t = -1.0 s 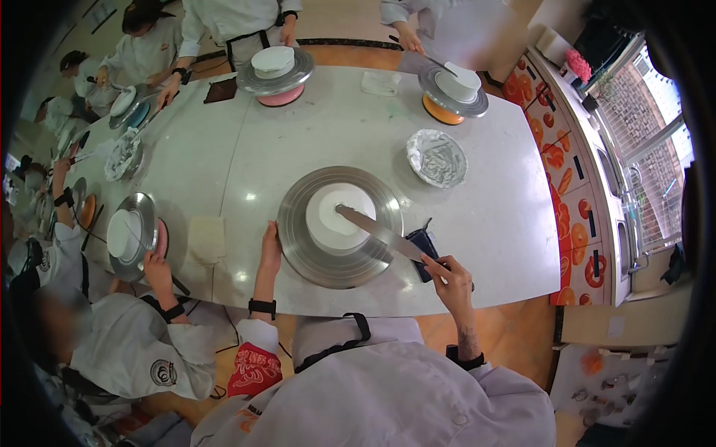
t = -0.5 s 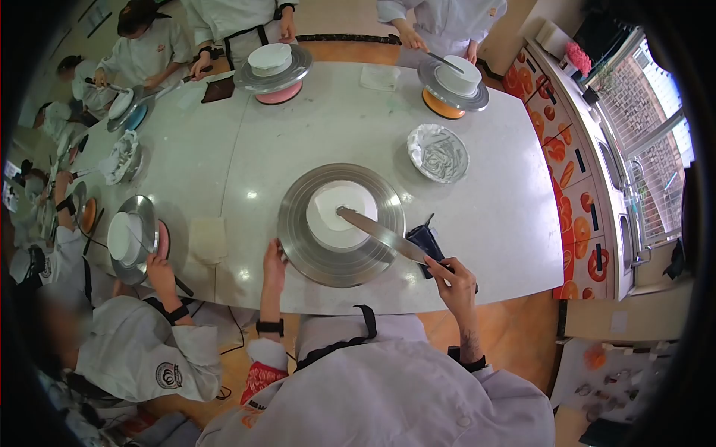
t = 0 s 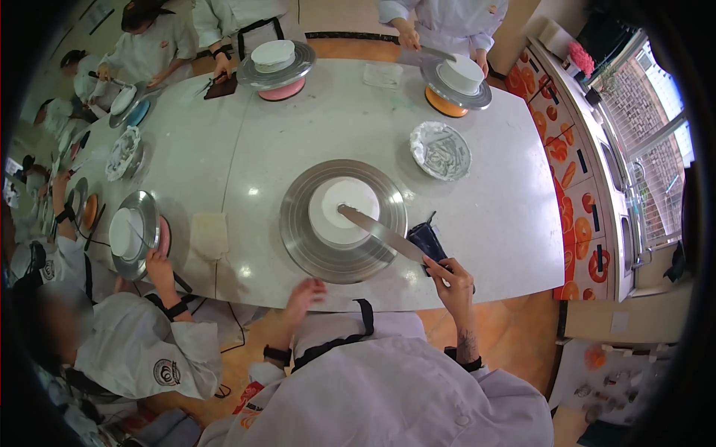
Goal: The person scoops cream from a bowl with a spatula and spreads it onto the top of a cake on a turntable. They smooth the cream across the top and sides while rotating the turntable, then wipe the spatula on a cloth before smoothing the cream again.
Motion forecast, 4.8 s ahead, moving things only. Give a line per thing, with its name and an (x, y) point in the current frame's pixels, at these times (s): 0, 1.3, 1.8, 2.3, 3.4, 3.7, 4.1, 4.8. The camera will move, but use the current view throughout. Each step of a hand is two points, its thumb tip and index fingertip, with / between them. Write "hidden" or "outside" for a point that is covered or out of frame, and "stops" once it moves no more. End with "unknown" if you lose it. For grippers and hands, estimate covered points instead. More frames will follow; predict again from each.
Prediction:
left hand: (305, 275)/(315, 276) (308, 277)/(318, 278) (324, 288)/(332, 283) (276, 231)/(290, 228) (339, 303)/(345, 296) (293, 251)/(299, 247) (280, 237)/(288, 233) (288, 180)/(299, 188)

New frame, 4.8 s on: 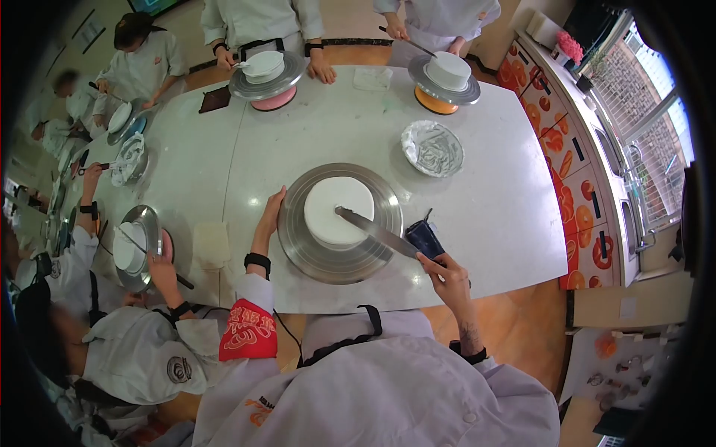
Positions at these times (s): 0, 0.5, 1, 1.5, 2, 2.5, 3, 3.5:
left hand: (284, 184)/(295, 193) (324, 295)/(333, 292) (298, 271)/(301, 268) (273, 229)/(280, 226) (285, 185)/(296, 191) (321, 294)/(325, 293) (278, 231)/(284, 230) (285, 190)/(296, 193)

